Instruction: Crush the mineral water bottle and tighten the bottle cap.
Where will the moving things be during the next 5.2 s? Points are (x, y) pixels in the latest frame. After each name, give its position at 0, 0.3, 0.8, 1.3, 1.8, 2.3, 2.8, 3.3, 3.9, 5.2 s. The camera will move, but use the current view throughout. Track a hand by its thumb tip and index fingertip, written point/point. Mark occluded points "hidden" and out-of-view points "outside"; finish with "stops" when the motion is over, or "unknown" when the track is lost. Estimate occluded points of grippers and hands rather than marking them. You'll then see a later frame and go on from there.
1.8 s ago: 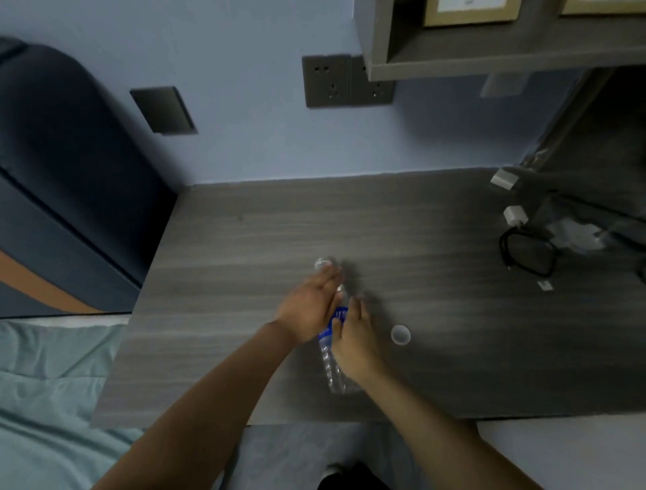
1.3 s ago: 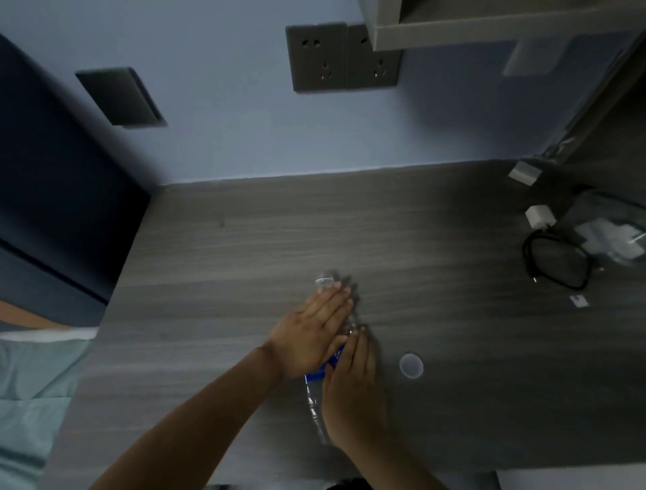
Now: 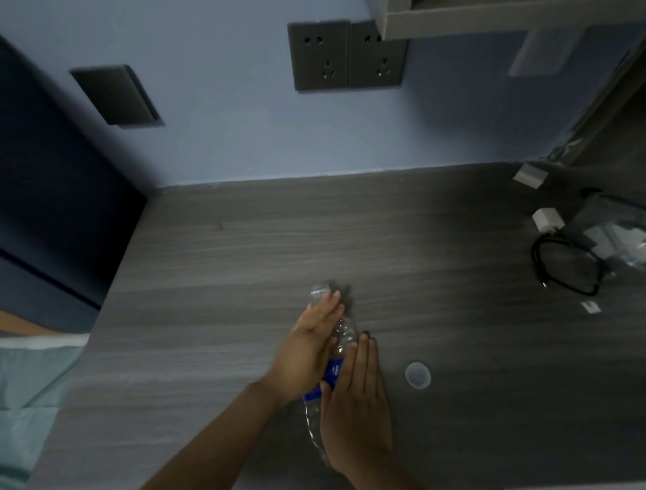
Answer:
clear plastic water bottle with blue label: (327, 376) (326, 374) (336, 371) (325, 380) (329, 403) (322, 427) (317, 431) (309, 437) (285, 454) (292, 449)
small white bottle cap: (418, 375) (418, 375) (418, 375) (418, 375) (423, 367) (410, 341) (410, 345) (404, 357) (388, 362) (391, 369)
left hand: (332, 333)/(345, 298) (324, 322)/(314, 309) (341, 321)/(343, 331) (339, 322)/(336, 332) (355, 346)/(354, 349) (362, 367)/(356, 369) (363, 372)/(359, 370) (357, 374)/(349, 368) (341, 396)/(345, 391) (344, 387)/(342, 383)
right hand: (327, 377)/(356, 364) (329, 386)/(354, 362) (324, 373)/(360, 342) (398, 361)/(407, 325) (417, 361)/(412, 350) (411, 341)/(400, 316) (408, 350)/(402, 326) (396, 347)/(395, 343) (389, 373)/(379, 341) (382, 350)/(382, 374)

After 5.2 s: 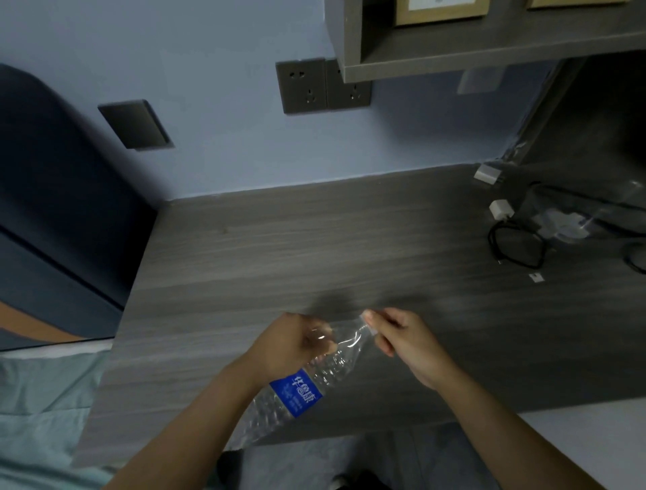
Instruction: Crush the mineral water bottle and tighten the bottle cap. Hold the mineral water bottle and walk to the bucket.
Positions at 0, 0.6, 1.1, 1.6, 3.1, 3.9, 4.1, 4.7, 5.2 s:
clear plastic water bottle with blue label: (297, 390) (306, 398) (311, 481) outside outside hidden hidden hidden hidden
small white bottle cap: (368, 321) (368, 320) (379, 403) outside hidden hidden hidden hidden hidden
left hand: (335, 343)/(333, 341) (338, 352)/(333, 348) (323, 443)/(334, 413) outside outside unknown
right hand: (362, 311)/(363, 328) (364, 318)/(358, 322) (450, 438)/(435, 435) outside unknown

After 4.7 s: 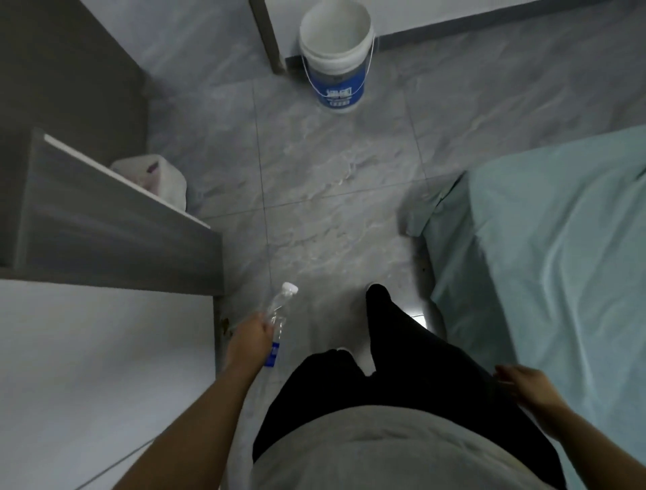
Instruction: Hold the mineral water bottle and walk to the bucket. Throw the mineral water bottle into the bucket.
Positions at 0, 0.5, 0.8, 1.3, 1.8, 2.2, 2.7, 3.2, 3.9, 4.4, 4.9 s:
clear plastic water bottle with blue label: (271, 350) (281, 280) (281, 188) (293, 86) (282, 49) outside outside (325, 42) (338, 87) (341, 90) (339, 60)
small white bottle cap: (290, 289) (288, 234) (291, 153) (304, 59) (289, 37) outside outside (328, 25) hidden hidden hidden
left hand: (267, 320)/(265, 325) (274, 265)/(273, 269) (275, 176)/(274, 182) (289, 75)/(288, 83) (278, 49)/(278, 56) outside outside (323, 35)/(320, 40) (338, 77)/(337, 80) (337, 83)/(334, 84) (331, 62)/(331, 68)
right hand: (504, 370)/(497, 376) (480, 195)/(472, 207) (478, 156)/(471, 170) (473, 81)/(465, 93) (440, 5)/(437, 21) outside/(423, 4) outside (366, 14)/(370, 19) stops

